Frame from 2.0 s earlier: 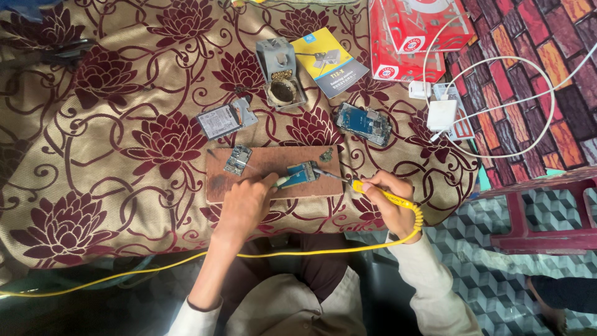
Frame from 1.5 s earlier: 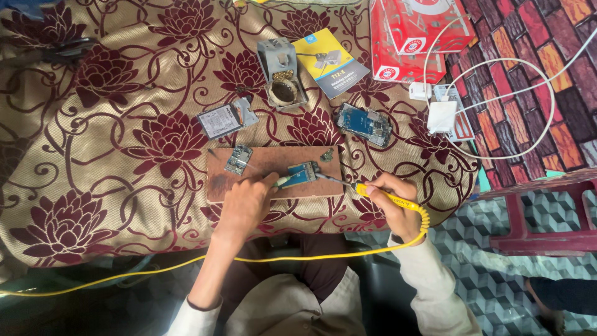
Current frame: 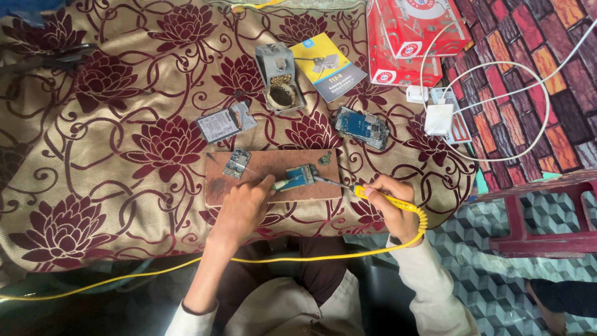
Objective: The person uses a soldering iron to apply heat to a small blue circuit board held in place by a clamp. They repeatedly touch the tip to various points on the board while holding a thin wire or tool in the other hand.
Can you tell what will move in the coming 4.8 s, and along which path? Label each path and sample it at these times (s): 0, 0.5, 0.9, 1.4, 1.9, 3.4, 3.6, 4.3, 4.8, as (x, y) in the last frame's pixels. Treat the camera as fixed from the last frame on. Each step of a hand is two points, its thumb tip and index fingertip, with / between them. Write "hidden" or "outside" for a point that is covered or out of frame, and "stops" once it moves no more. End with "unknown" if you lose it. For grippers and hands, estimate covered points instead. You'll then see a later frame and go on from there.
left hand: (264, 199)/(272, 177) (268, 197)/(272, 178) (271, 194)/(276, 180) stops
right hand: (369, 191)/(372, 198) (368, 192)/(371, 198) (367, 192)/(367, 198) (364, 193)/(366, 196) (366, 190)/(367, 194) (369, 185)/(365, 188) (368, 185)/(365, 188) (363, 187)/(363, 190) (365, 191)/(364, 194)

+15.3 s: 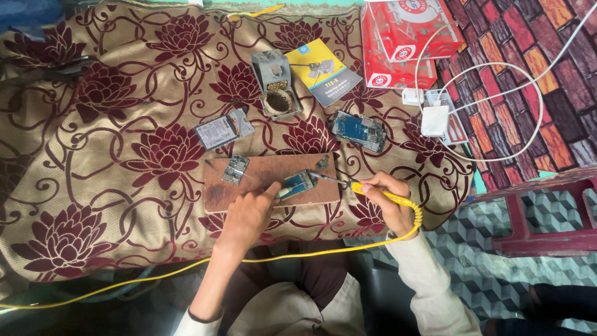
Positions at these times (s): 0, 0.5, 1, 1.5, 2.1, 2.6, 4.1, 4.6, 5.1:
right hand: (367, 189)/(365, 190) (369, 189)/(368, 191) (369, 194)/(367, 194) (367, 197)/(366, 198) (368, 196)/(368, 198) (370, 196)/(369, 199) (376, 189)/(375, 196) stops

